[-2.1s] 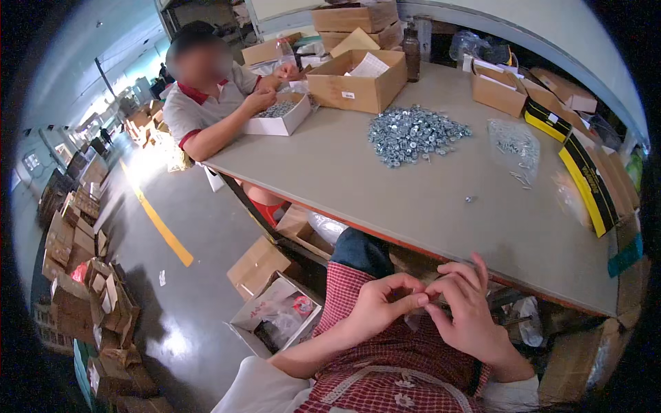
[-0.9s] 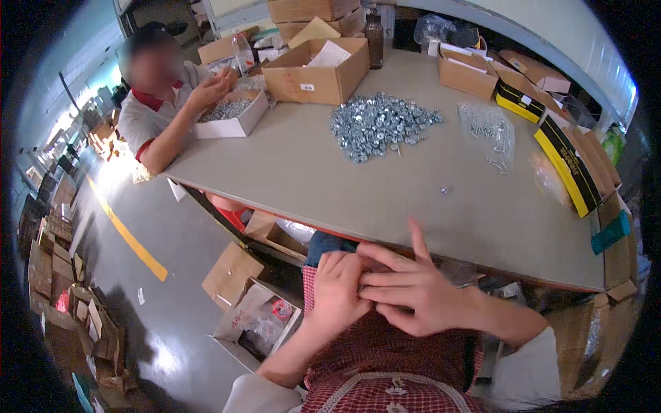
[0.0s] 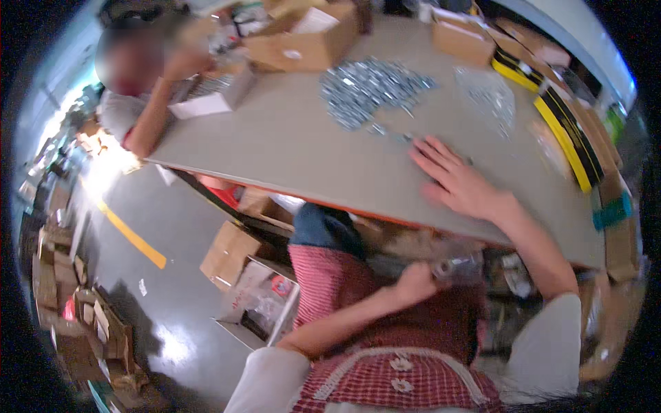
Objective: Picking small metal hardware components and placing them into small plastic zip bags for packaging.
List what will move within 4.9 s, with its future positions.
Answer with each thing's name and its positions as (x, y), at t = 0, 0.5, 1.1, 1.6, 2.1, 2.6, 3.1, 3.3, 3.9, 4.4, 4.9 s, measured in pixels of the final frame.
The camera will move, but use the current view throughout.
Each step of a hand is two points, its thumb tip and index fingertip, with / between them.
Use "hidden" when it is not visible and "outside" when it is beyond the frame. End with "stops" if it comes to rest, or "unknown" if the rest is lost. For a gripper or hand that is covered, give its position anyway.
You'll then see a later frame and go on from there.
clear plastic funnel: (458, 268) (457, 264) (454, 262) (454, 259) (455, 264) (458, 265) (449, 263) (449, 261) (446, 263) (444, 255) (435, 250)
few silver metal nuts: hidden (419, 150) (428, 173) hidden hidden hidden hidden hidden hidden hidden hidden
left hand: (447, 284)/(441, 273) (458, 295)/(455, 276) (453, 291)/(446, 273) (465, 287)/(458, 273) (460, 284)/(452, 271) (460, 288)/(452, 273) (460, 294)/(449, 277) (459, 292)/(450, 279) (455, 288)/(445, 278) (455, 280)/(448, 263) (448, 275)/(449, 259)
right hand: (427, 189)/(416, 154) (420, 155)/(407, 135) (426, 161)/(408, 164) (484, 213)/(474, 205) (405, 131)/(405, 123) (438, 135)/(438, 126) (484, 147)/(492, 127) (482, 158)/(488, 136) (494, 143)/(487, 133) (500, 265)/(483, 253) (452, 290)/(440, 267)

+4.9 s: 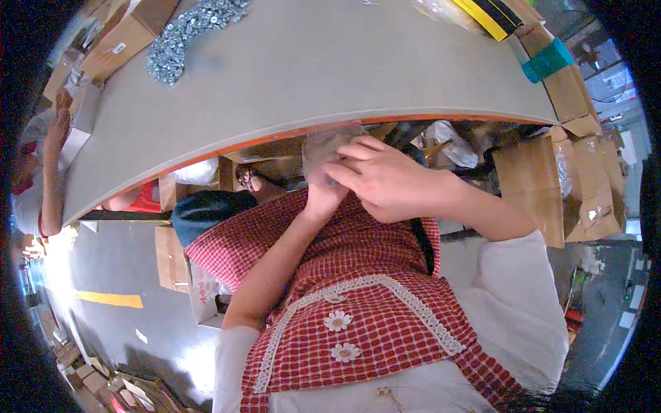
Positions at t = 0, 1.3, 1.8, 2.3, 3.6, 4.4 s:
small clear zip bag: hidden (288, 53) (298, 50) (292, 73) hidden hidden
left hand: (358, 174)/(351, 157) (280, 49)/(275, 43) (281, 46)/(277, 41) (283, 59)/(277, 59) (238, 69)/(241, 76) (284, 58)/(281, 58)
right hand: (358, 191)/(327, 171) (298, 46)/(305, 39) (317, 48)/(320, 42) (301, 60)/(303, 52) (481, 56)/(476, 44) (425, 21)/(425, 24)

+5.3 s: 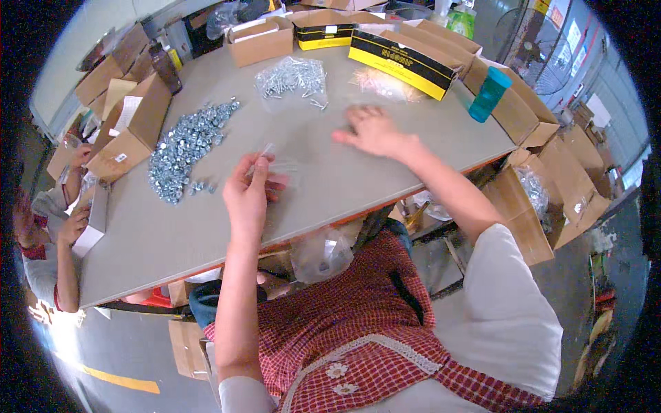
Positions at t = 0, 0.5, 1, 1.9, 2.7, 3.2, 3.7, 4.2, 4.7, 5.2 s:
clear plastic funnel: (321, 255) (321, 255) (321, 255) (321, 255) (321, 255) (321, 255) (321, 255) (335, 256) stops
small clear zip bag: (279, 171) (314, 200) (315, 227) (310, 246) (303, 222) (295, 265) (290, 294) hidden hidden hidden
few silver screws: hidden hidden hidden hidden hidden hidden (316, 100) (316, 100) (315, 97) (323, 119)
left hand: (266, 160)/(275, 162) (297, 194)/(298, 185) (303, 211)/(297, 224) (288, 225)/(293, 229) (276, 210)/(285, 209) (287, 237)/(280, 214) (304, 288)/(294, 282) (348, 269)/(339, 264) (350, 265)/(340, 257) (355, 267)/(341, 256)
right hand: (334, 140)/(342, 115) (320, 192)/(322, 185) (331, 230)/(330, 234) (315, 238)/(311, 224) (343, 260)/(310, 240) (313, 268)/(289, 250) (369, 98)/(370, 92) (324, 107)/(321, 104) (324, 100)/(316, 95) (337, 126)/(314, 116)

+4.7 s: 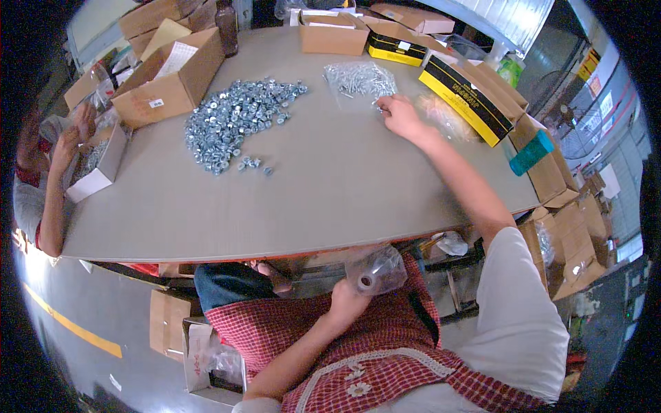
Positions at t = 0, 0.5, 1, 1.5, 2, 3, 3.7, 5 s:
clear plastic funnel: (375, 269) (373, 270) (371, 271) (380, 268) (381, 265) (354, 260) hidden (374, 273)
small clear zip bag: hidden hidden hidden hidden hidden hidden (316, 283) (328, 188)
few silver screws: (380, 107) (388, 132) hidden hidden hidden hidden hidden hidden
few silver metal nuts: (254, 165) (254, 165) (254, 165) (274, 177) (285, 179) hidden hidden hidden
left hand: (380, 281)/(369, 271) (386, 284)/(372, 271) (390, 285)/(380, 271) (392, 285)/(378, 273) (392, 285)/(380, 276) (378, 270)/(368, 259) (343, 287)/(329, 260) (305, 179)/(311, 179)
right hand: (389, 112)/(381, 105) (399, 143)/(381, 126) (394, 265)/(369, 263) (275, 202)/(260, 161) (292, 202)/(269, 171) (397, 288)/(372, 275) (346, 286)/(338, 279) (375, 172)/(350, 184)

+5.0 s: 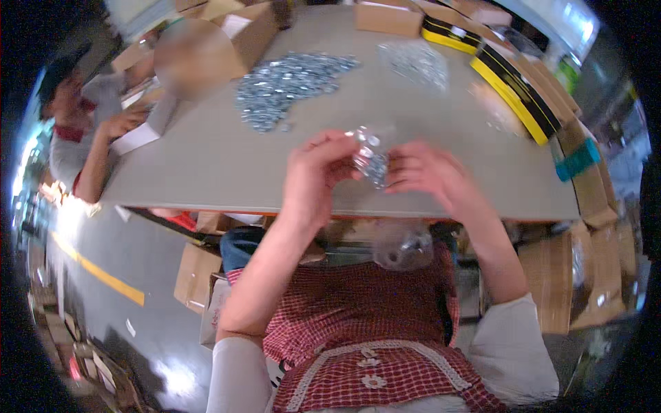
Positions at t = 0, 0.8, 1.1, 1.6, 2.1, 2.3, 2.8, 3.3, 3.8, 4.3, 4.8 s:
small clear zip bag: hidden hidden (495, 124) (399, 175) (371, 211) (376, 228) (379, 231) (375, 233) (386, 238) (393, 216) (388, 182)
left hand: (349, 145)/(356, 147) (388, 165)/(392, 156) (390, 175)/(395, 167) (394, 184)/(392, 175) (358, 196)/(361, 186) (368, 210)/(359, 217) (369, 220)/(355, 224) (368, 224)/(354, 230) (361, 226)/(386, 231) (371, 209)/(373, 209) (340, 201)/(340, 179)
right hand: (419, 148)/(393, 157) (551, 207)/(546, 199) (488, 135)/(499, 133) (429, 187)/(421, 183) (386, 217)/(384, 216) (395, 234)/(393, 239) (388, 231)/(387, 209) (374, 226)/(369, 213) (396, 219)/(396, 217) (416, 218)/(425, 213) (411, 213)/(414, 205)

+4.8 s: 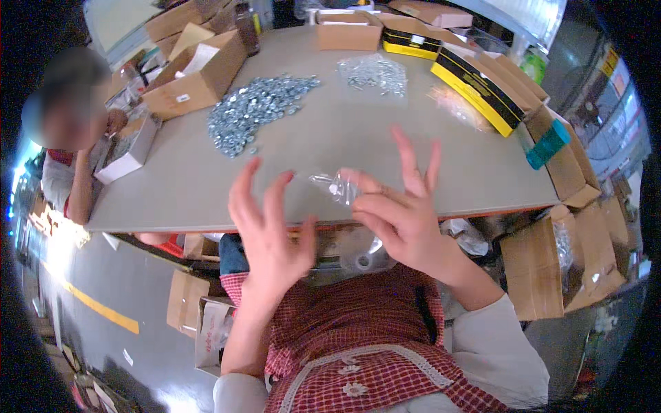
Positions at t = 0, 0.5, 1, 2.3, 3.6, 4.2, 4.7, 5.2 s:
handful of silver metal nuts: hidden hidden (277, 124) (370, 162) (357, 151) stops
few silver screws: hidden hidden hidden hidden hidden (398, 109) (405, 121) (405, 121)
left hand: (294, 210)/(290, 188) (282, 229)/(275, 218) (345, 283)/(335, 275) (389, 269)/(376, 266) (387, 262)/(371, 252) stops
right hand: (362, 214)/(363, 206) (310, 247)/(291, 249) (269, 146)/(264, 114) (394, 178)/(379, 162) (373, 109)/(372, 100) (383, 140)/(389, 114) (428, 121)/(425, 115) (420, 118)/(420, 115)

